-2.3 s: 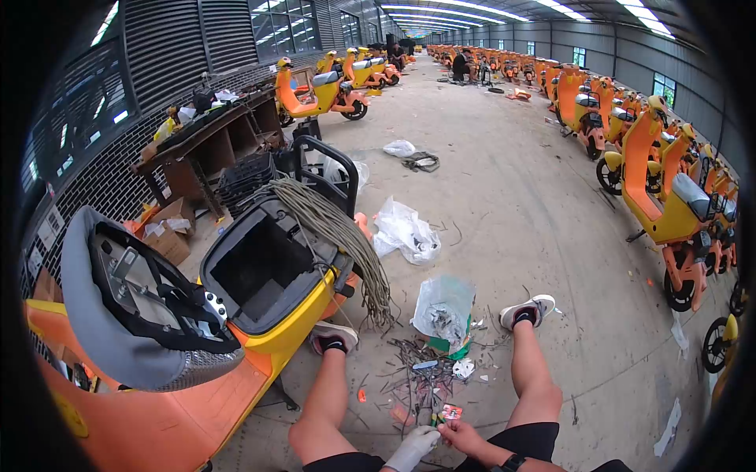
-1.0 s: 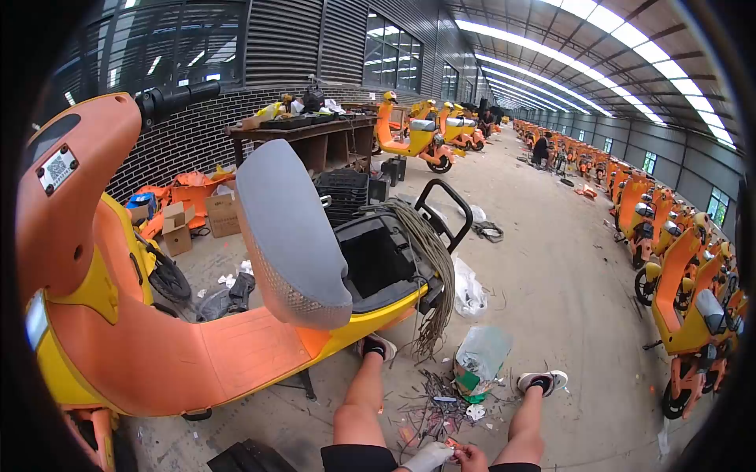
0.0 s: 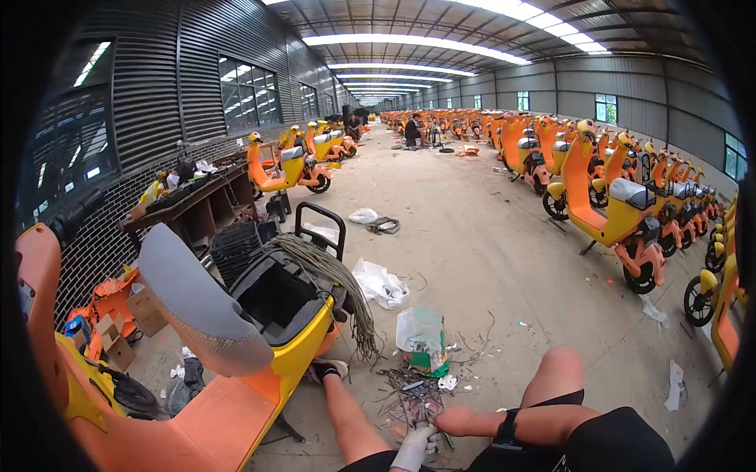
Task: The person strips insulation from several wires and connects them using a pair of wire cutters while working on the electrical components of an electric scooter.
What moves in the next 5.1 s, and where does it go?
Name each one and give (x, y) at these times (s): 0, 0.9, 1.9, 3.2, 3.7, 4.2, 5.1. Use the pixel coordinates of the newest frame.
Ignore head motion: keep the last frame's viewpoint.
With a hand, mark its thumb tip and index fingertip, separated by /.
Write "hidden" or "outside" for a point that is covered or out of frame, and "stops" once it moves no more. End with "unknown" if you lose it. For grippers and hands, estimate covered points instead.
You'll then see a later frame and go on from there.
thin grey wire: (430, 426) (425, 420) (423, 428) hidden hidden hidden (413, 416)
left hand: (434, 426)/(434, 431) (427, 424)/(429, 428) (420, 435)/(427, 437) (428, 424)/(433, 426) (423, 427)/(425, 429) (422, 422)/(425, 422) (402, 424)/(408, 423)
right hand: (445, 427)/(446, 424) (435, 426)/(433, 419) (448, 423)/(453, 422) (433, 430)/(405, 427) (427, 423)/(413, 416) (432, 417)/(429, 418) (457, 368)/(459, 370)

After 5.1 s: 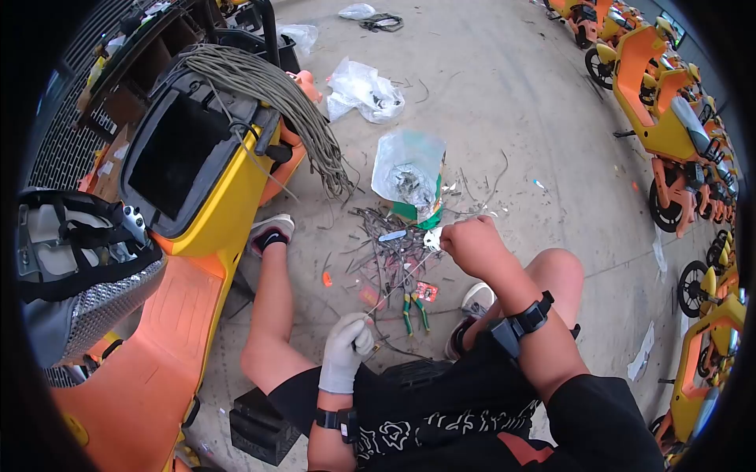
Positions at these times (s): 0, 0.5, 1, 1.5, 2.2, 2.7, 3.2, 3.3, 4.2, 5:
green and yellow wire cutters: (412, 303) (412, 303) (412, 303) (412, 303) (417, 303) (426, 276) (419, 265) (404, 288) (387, 325) (385, 330)
thin grey wire: (374, 314) (380, 338) (379, 343) (364, 340) (362, 319) (367, 312) (368, 334) (370, 337) (354, 310) (351, 307)
left hand: (359, 323)/(368, 321) (370, 322)/(379, 325) (365, 314)/(373, 314) (336, 310)/(343, 309) (350, 320)/(360, 317) (361, 316)/(372, 311) (352, 308)/(359, 302) (345, 312)/(353, 305) stops
right hand: (448, 244)/(450, 247) (464, 210)/(469, 213) (440, 235)/(438, 215) (430, 314)/(433, 313) (408, 320)/(421, 319) (425, 276)/(437, 284) (445, 263)/(453, 277) (422, 292)/(413, 296) (394, 332)/(386, 334) (389, 340)/(385, 342)

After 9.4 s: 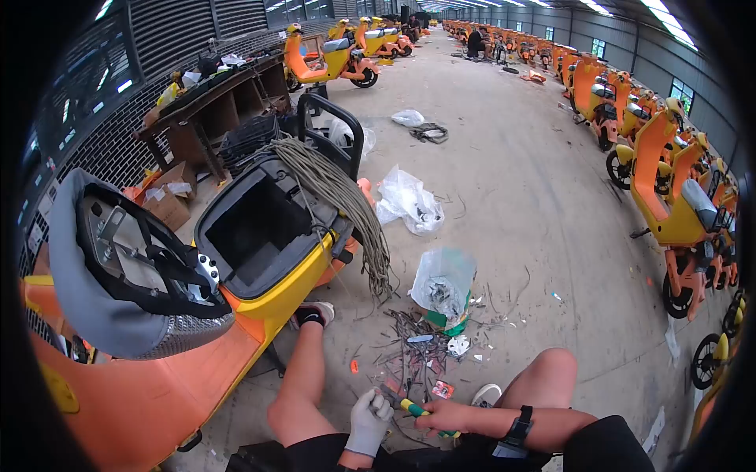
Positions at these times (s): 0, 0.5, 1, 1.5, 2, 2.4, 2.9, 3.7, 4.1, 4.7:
green and yellow wire cutters: (412, 408) (413, 407) (423, 410) (419, 408) (419, 407) (421, 410) (411, 405) (423, 407) stops
thin grey wire: (380, 389) (383, 390) (386, 391) (388, 394) (386, 397) (390, 400) (388, 397) (400, 404) (400, 406) (395, 401)
left hand: (372, 390)/(377, 393) (375, 392)/(380, 396) (377, 392)/(383, 396) (381, 395)/(386, 399) (387, 399)/(392, 403) (388, 400)/(392, 404) (384, 396)/(389, 398) (392, 401)/(404, 408) (394, 406)/(406, 415) (388, 402)/(405, 411)
right hand: (413, 426)/(415, 425) (413, 423)/(418, 422) (423, 428)/(424, 424) (419, 426)/(433, 425) (423, 424)/(433, 418) (425, 427)/(432, 420) (416, 422)/(425, 412) (431, 422)/(436, 412) (435, 425)/(437, 417) (436, 424)/(441, 424)

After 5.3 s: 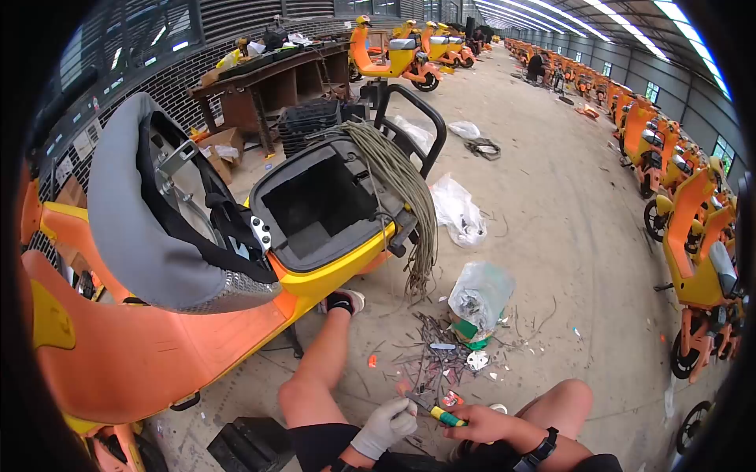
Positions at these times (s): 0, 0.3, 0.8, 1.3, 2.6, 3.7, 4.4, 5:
thin grey wire: (411, 400) (402, 394) (403, 394) (415, 403) (417, 397) (420, 405) (422, 406) (426, 411)
left hand: (402, 402)/(413, 413) (390, 395)/(403, 405) (391, 396)/(401, 405) (410, 413)/(412, 420) (413, 401)/(422, 408) (418, 404)/(424, 410) (418, 407)/(426, 410) (420, 411)/(428, 420)

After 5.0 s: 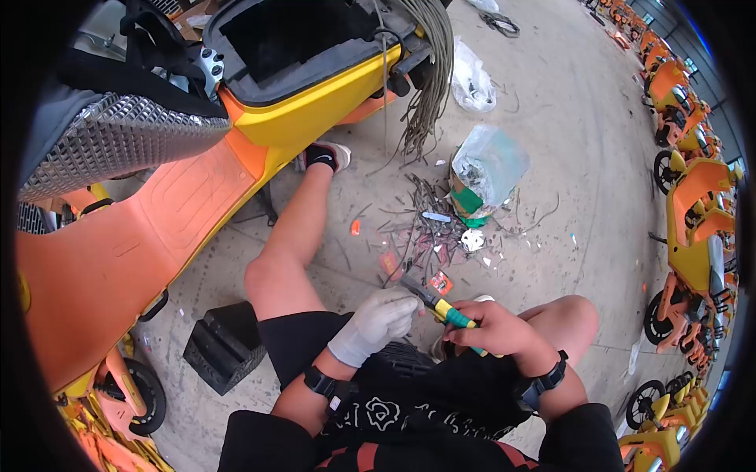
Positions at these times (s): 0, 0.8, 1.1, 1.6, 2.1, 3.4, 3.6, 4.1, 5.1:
green and yellow wire cutters: (448, 313) (443, 314) (443, 306) (457, 288) (454, 289) (425, 300) stops
thin grey wire: (419, 302) (417, 296) (399, 269) (398, 263) (424, 275) (497, 397) (515, 451) (492, 182) (396, 175)
left hand: (413, 301)/(420, 314) (406, 297)/(416, 307) (394, 275)/(403, 280) (395, 267)/(397, 276) (420, 275)/(430, 281) (477, 409)/(472, 384) outside/(452, 446) (302, 260)/(291, 223) (241, 189)/(247, 210)
right hand: (453, 338)/(449, 337) (461, 334)/(445, 336) (448, 316)/(438, 317) (456, 285)/(460, 299) (447, 294)/(453, 291) (520, 406)/(530, 394) (594, 432)/(603, 427) (615, 202)/(601, 197) (589, 199)/(582, 204)

